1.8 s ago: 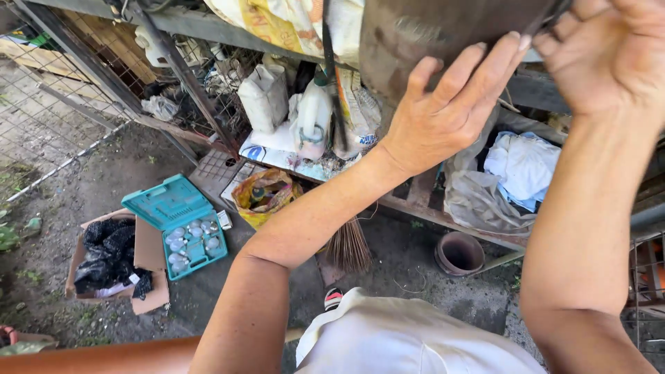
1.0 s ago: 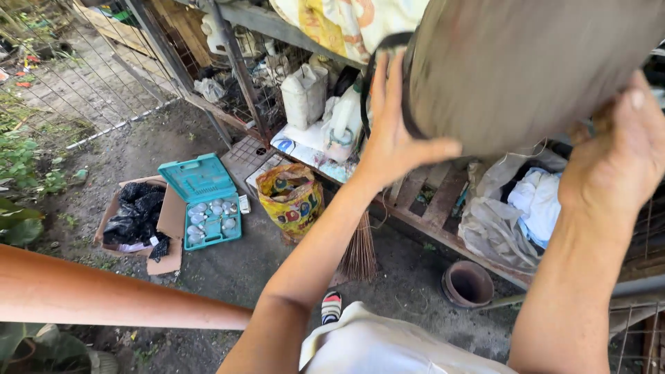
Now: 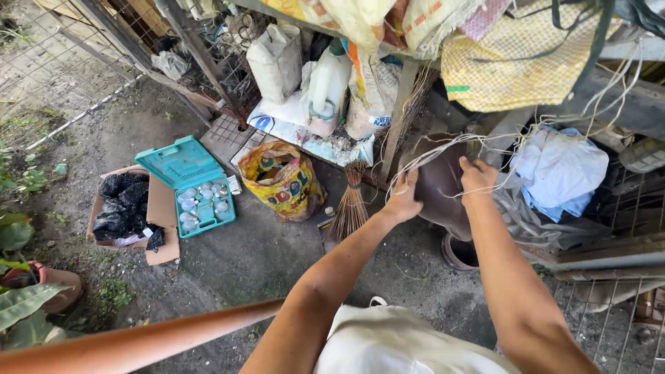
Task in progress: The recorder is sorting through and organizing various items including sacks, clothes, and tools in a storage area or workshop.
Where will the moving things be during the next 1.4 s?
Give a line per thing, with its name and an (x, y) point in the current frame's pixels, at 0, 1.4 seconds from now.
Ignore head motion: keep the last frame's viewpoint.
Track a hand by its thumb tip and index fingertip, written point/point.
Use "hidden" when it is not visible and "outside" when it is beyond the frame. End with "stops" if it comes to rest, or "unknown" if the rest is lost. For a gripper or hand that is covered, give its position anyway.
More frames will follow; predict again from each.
dark brown rounded pot: (442, 187) (440, 140)
left hand: (421, 204)/(410, 162) (428, 194)/(427, 156)
right hand: (461, 157)/(465, 162) (468, 146)/(469, 144)

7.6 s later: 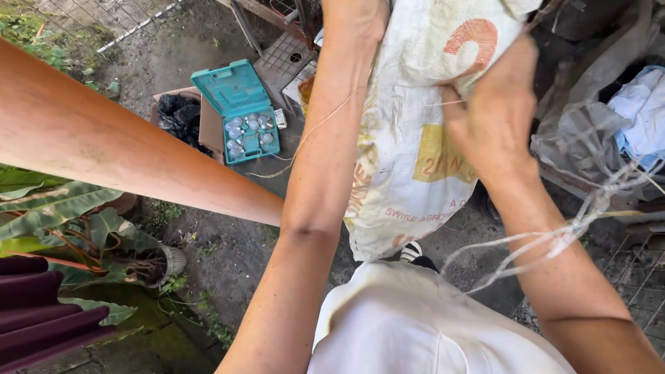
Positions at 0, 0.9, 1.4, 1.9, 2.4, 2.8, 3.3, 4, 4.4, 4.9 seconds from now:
white Swire sack with red and yellow print: (426, 125) (369, 137) (373, 186) (399, 209) (398, 217) (420, 219) (448, 233) (430, 198) (448, 201) (432, 203)
left hand: (383, 71)/(371, 50) (347, 24)/(333, 8) (373, 176)/(366, 162) (385, 234)/(386, 232) (368, 220)/(364, 209) (376, 227)/(371, 221) (390, 265)/(398, 257) (373, 237)/(379, 209) (384, 227)/(391, 188) (361, 210)/(371, 184)
right hand: (445, 99)/(504, 29) (400, 85)/(413, 46) (407, 139)/(407, 136) (434, 194)/(442, 200) (429, 267)/(434, 265) (436, 217)/(443, 209) (401, 196)/(406, 189) (427, 231)/(425, 217) (458, 262)/(453, 261) (405, 239)/(412, 231)

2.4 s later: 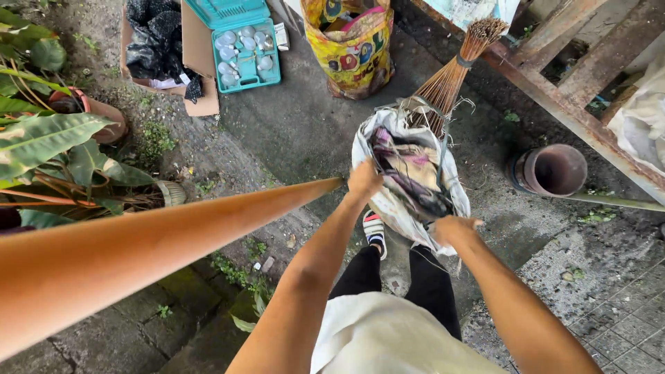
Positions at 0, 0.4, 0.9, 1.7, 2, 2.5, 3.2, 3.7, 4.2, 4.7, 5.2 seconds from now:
white Swire sack with red and yellow print: (410, 179) (437, 184) (467, 204) (454, 162) (477, 170) (456, 169) (420, 204) (397, 183) (418, 169) (410, 155) (404, 151)
left hand: (377, 180)/(374, 166) (384, 186)/(379, 179) (396, 230)/(406, 222) (381, 201)/(391, 169) (399, 195)/(413, 150) (371, 170)/(385, 139) (353, 179)/(354, 144) (339, 154)/(340, 122) (361, 163)/(361, 144) (372, 206)/(378, 193) (382, 192)/(381, 181)
right hand: (437, 234)/(441, 231) (456, 184)/(466, 175) (418, 155)/(425, 147) (442, 198)/(442, 181) (471, 235)/(465, 233) (418, 205)/(426, 197) (492, 171)/(492, 170) (461, 174)/(461, 172) (441, 166)/(435, 157) (430, 151)/(431, 134) (431, 162)/(420, 150)

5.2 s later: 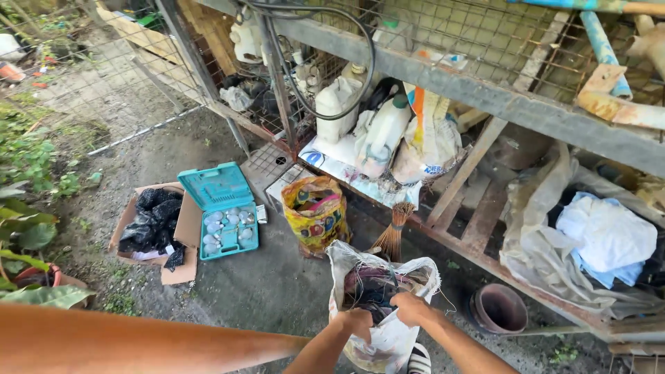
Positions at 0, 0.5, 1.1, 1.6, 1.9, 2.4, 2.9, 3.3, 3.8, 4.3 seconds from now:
white Swire sack with red and yellow print: (379, 303) (375, 301) (387, 240) (387, 240) (387, 240) (387, 240) (387, 240) (387, 240) (387, 240) (364, 258)
crumpled white and yellow wrapper: hidden outside outside outside outside outside outside (423, 130) (351, 206) (323, 192)
left hand: (365, 346)/(363, 335) (374, 319)/(377, 317) (489, 147)/(480, 141) (513, 28)/outside (500, 30)/outside (492, 32)/(489, 14) (521, 1)/outside (435, 146)/(420, 118) (356, 217)/(348, 199) (338, 251)/(332, 237)
right hand: (402, 312)/(392, 302) (392, 310)/(388, 301) (504, 146)/(507, 138) (525, 21)/(524, 5) (499, 10)/outside (508, 8)/outside unknown

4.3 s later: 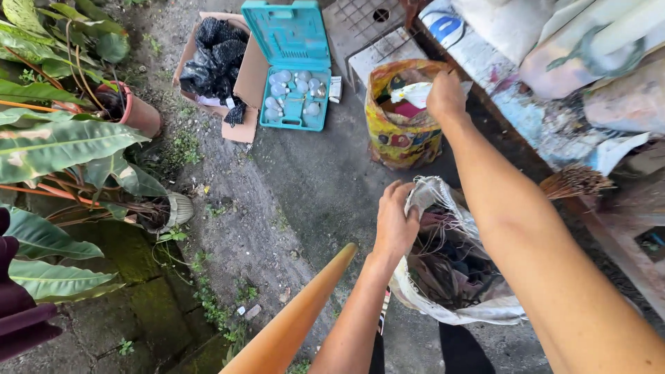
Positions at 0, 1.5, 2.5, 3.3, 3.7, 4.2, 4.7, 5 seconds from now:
white Swire sack with red and yellow print: (457, 260) (469, 281) (476, 262) (460, 241) (458, 266) (454, 278) (466, 285) (441, 278)
left hand: (414, 210)/(412, 186) (401, 257)/(401, 257) (401, 238)/(407, 228) (392, 263)/(390, 252) (411, 270)/(411, 261) (428, 269)/(430, 266) (440, 265)/(454, 261) (433, 258)/(425, 256)
right hand: (436, 88)/(436, 78) (481, 221)/(507, 190) (502, 249)/(509, 217) (495, 236)/(502, 227) (470, 240)/(475, 237) (458, 261)/(459, 257) (455, 293)/(470, 286) (492, 292)/(491, 286)

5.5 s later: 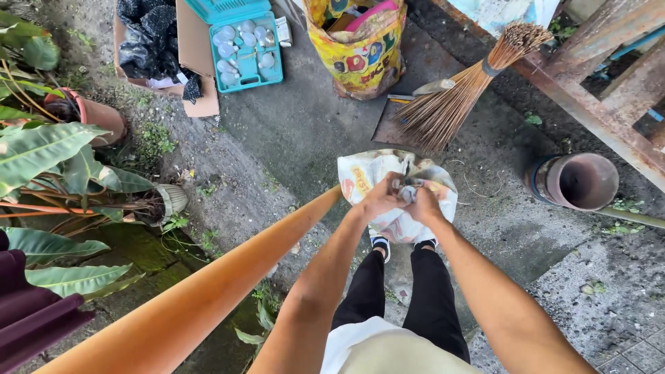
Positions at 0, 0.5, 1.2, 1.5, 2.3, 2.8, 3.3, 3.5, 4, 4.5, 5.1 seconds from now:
white Swire sack with red and yellow print: (398, 195) (404, 210) (417, 242) (446, 254) (432, 260) hidden hidden hidden hidden hidden hidden
left hand: (406, 205)/(408, 190) (401, 211)/(400, 188) (427, 241)/(424, 201) (435, 238)/(430, 204) (464, 275)/(422, 203) (487, 311)/(229, 267) unknown
right hand: (397, 205)/(406, 183) (416, 194)/(424, 176) (435, 227)/(439, 220) (459, 242)/(453, 217) (455, 218)/(479, 182) unknown

